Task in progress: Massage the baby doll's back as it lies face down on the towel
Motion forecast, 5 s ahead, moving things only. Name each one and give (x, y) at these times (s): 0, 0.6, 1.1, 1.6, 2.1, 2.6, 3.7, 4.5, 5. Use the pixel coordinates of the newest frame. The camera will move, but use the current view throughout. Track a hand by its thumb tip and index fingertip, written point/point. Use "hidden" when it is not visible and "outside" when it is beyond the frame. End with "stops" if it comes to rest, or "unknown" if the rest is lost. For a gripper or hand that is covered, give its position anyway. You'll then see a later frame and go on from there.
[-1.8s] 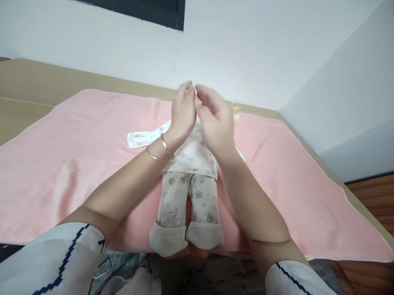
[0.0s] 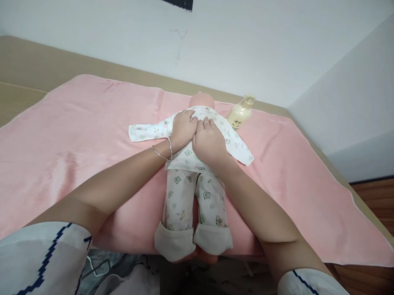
left hand: (193, 117)/(198, 115) (191, 118)/(197, 114) (195, 119)/(194, 122) (196, 120)/(195, 127) (196, 121)/(196, 124) (197, 118)/(195, 124) (194, 119)/(193, 126) (196, 118)/(196, 124) (196, 119)/(195, 124)
right hand: (198, 132)/(199, 119) (197, 131)/(199, 117) (202, 122)/(205, 110) (203, 125)/(206, 121) (204, 124)/(205, 114) (202, 126)/(205, 122) (201, 127)/(202, 115) (202, 125)/(199, 118) (203, 124)/(198, 114)

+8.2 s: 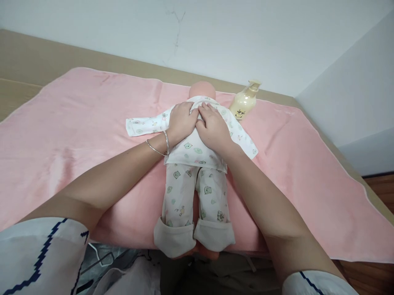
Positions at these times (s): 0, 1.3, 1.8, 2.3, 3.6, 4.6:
right hand: (199, 120)/(195, 106) (200, 120)/(195, 106) (200, 120)/(196, 106) (199, 120)/(195, 106) (199, 120)/(195, 106) (199, 114)/(205, 103)

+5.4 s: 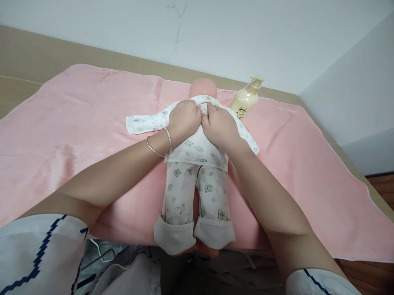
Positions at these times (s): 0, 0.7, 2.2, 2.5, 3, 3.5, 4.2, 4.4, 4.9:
left hand: (195, 106)/(195, 115) (195, 108)/(195, 112) (197, 108)/(202, 111) (196, 107)/(199, 109) (195, 108)/(198, 113) (195, 108)/(196, 111) stops

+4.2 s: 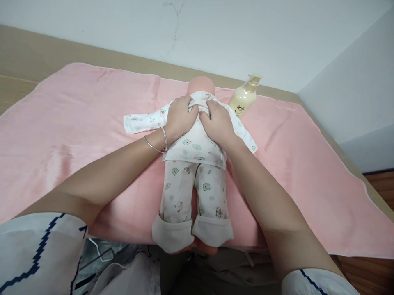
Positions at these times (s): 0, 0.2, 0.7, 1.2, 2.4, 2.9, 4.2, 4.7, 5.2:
right hand: (202, 109)/(202, 109) (201, 109)/(202, 108) (202, 109)/(202, 109) (201, 108)/(202, 106) (197, 110)/(203, 116) (199, 112)/(201, 101) (200, 111)/(200, 105) stops

